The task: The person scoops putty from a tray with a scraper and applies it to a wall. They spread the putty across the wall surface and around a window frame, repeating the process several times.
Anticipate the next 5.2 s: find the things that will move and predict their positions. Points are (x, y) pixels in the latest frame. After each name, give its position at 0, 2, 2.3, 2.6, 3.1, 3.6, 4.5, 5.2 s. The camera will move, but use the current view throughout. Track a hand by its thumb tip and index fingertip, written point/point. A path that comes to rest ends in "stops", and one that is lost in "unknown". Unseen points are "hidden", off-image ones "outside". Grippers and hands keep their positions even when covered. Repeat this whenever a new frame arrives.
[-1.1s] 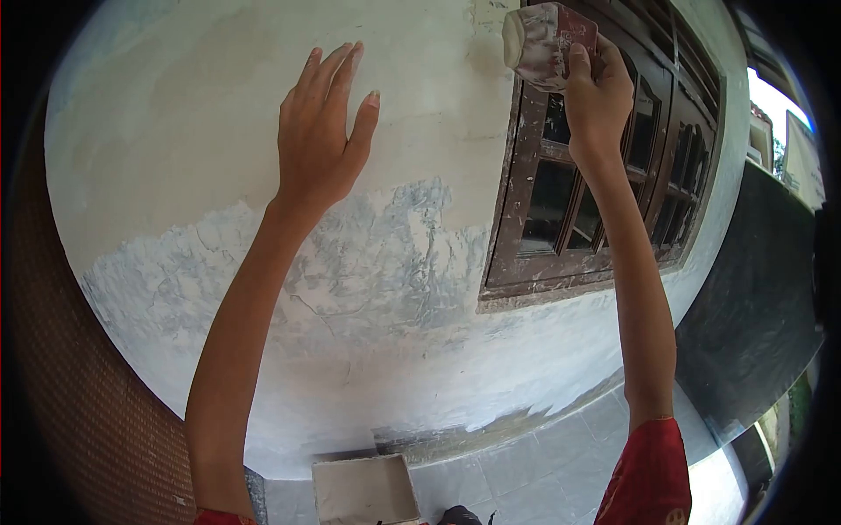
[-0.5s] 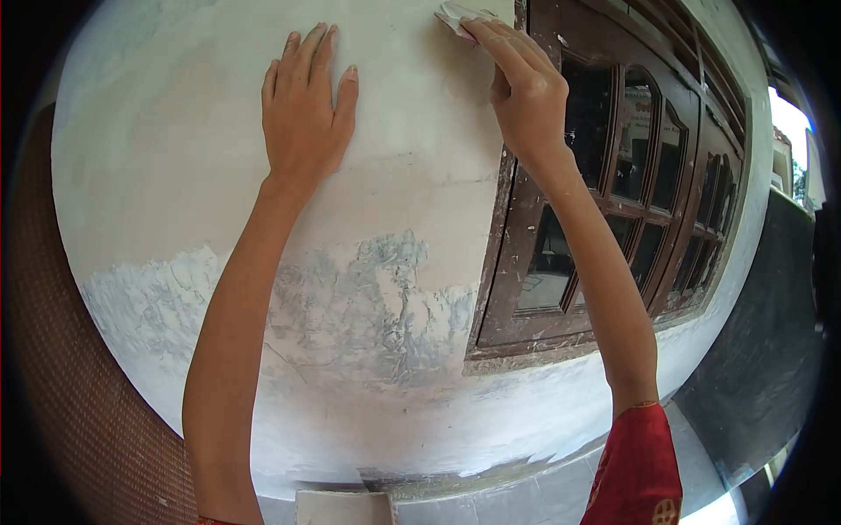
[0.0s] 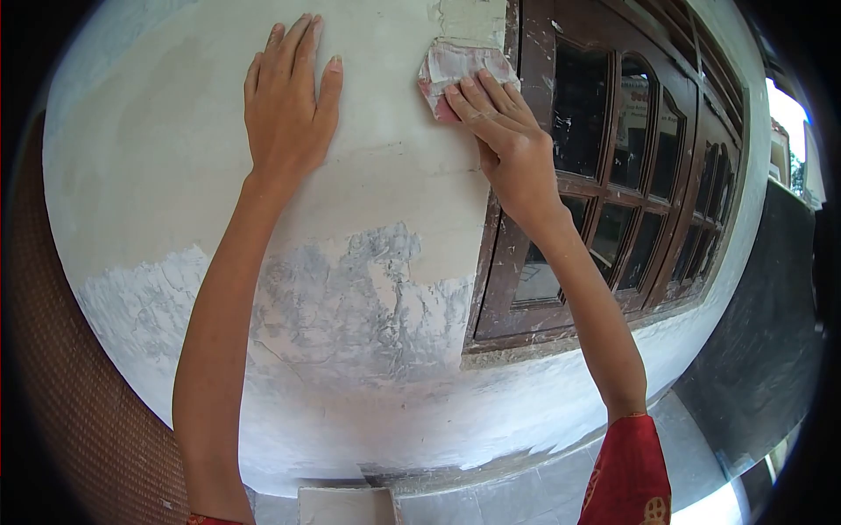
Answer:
red plastic putty scraper: (463, 76) (492, 6) (538, 5) (562, 12) (498, 4) (515, 15) (526, 9) (532, 10)
right hand: (478, 130)/(447, 89) outside outside (575, 2)/outside outside (553, 1)/outside outside outside

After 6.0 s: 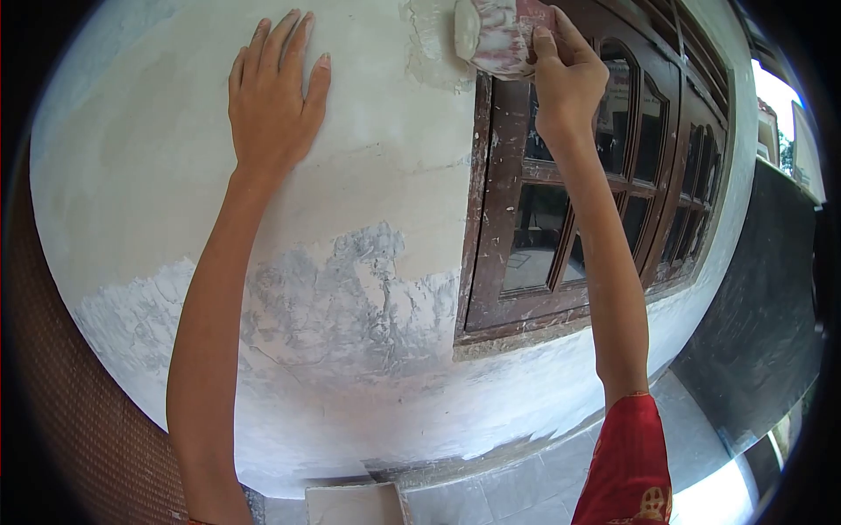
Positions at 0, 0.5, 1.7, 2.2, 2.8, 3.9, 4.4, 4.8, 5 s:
red plastic putty scraper: (503, 37) (477, 48) (520, 17) (534, 24) (495, 57) (518, 1) (499, 25) (471, 39) (539, 51)
right hand: (538, 32)/(549, 14) (514, 46)/(530, 26) (550, 5)/outside (567, 22)/(579, 6) (529, 56)/(540, 32) outside (536, 19)/(547, 0) (519, 30)/(531, 10) (566, 50)/(577, 35)

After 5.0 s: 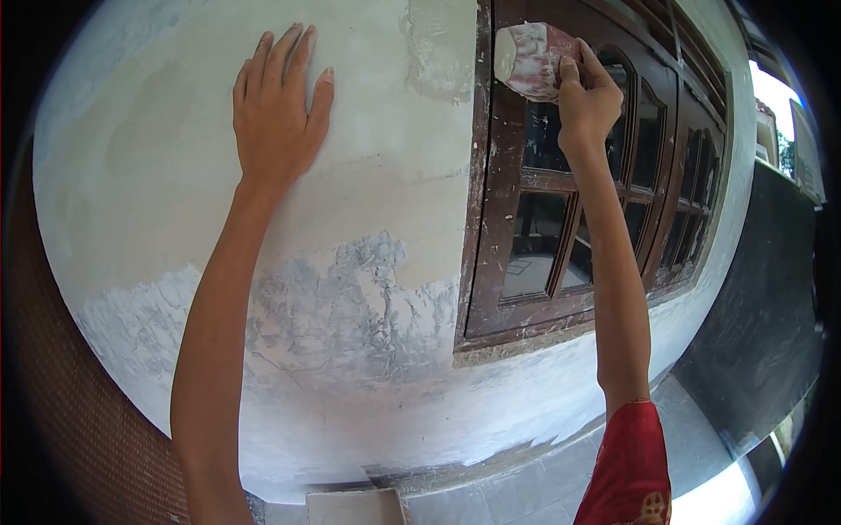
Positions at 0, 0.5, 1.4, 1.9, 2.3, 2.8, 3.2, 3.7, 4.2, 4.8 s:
red plastic putty scraper: (536, 60) (533, 62) (464, 21) (475, 49) (473, 57) (500, 51) (522, 60) (512, 67) (451, 55) (524, 9)
right hand: (563, 60)/(573, 44) (565, 63)/(576, 44) (503, 1)/outside (512, 38)/(523, 18) (510, 50)/(522, 28) (535, 47)/(549, 29) (545, 56)/(556, 38) (538, 67)/(552, 48) (502, 39)/(512, 15) outside

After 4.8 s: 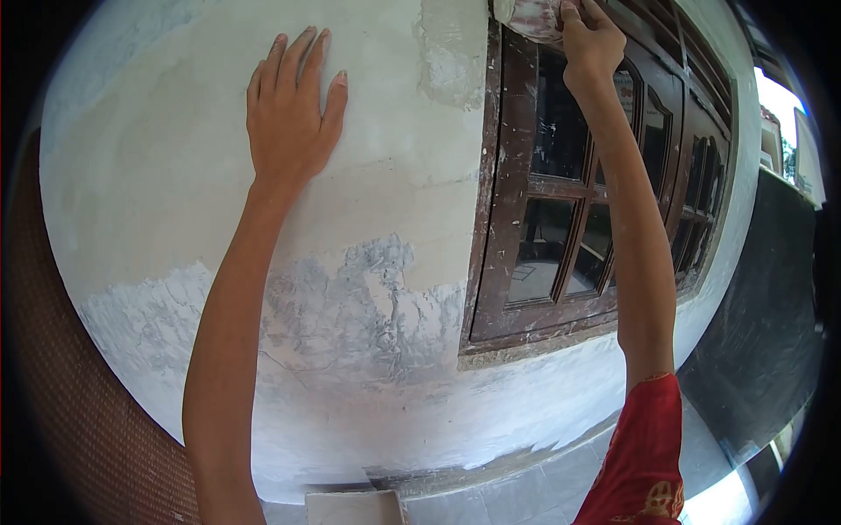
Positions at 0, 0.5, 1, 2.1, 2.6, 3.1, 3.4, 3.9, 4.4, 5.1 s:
red plastic putty scraper: (534, 17) (495, 11) (501, 32) (507, 50) (472, 60) (500, 70) (488, 75) (544, 103) (375, 223) (332, 509)
right hand: (563, 3)/outside outside (538, 22)/(548, 4) (542, 43)/(548, 24) (510, 46)/(519, 25) (531, 66)/(537, 50) (521, 71)/(532, 52) (583, 109)/(589, 91) (494, 262)/(515, 200) outside/(369, 506)

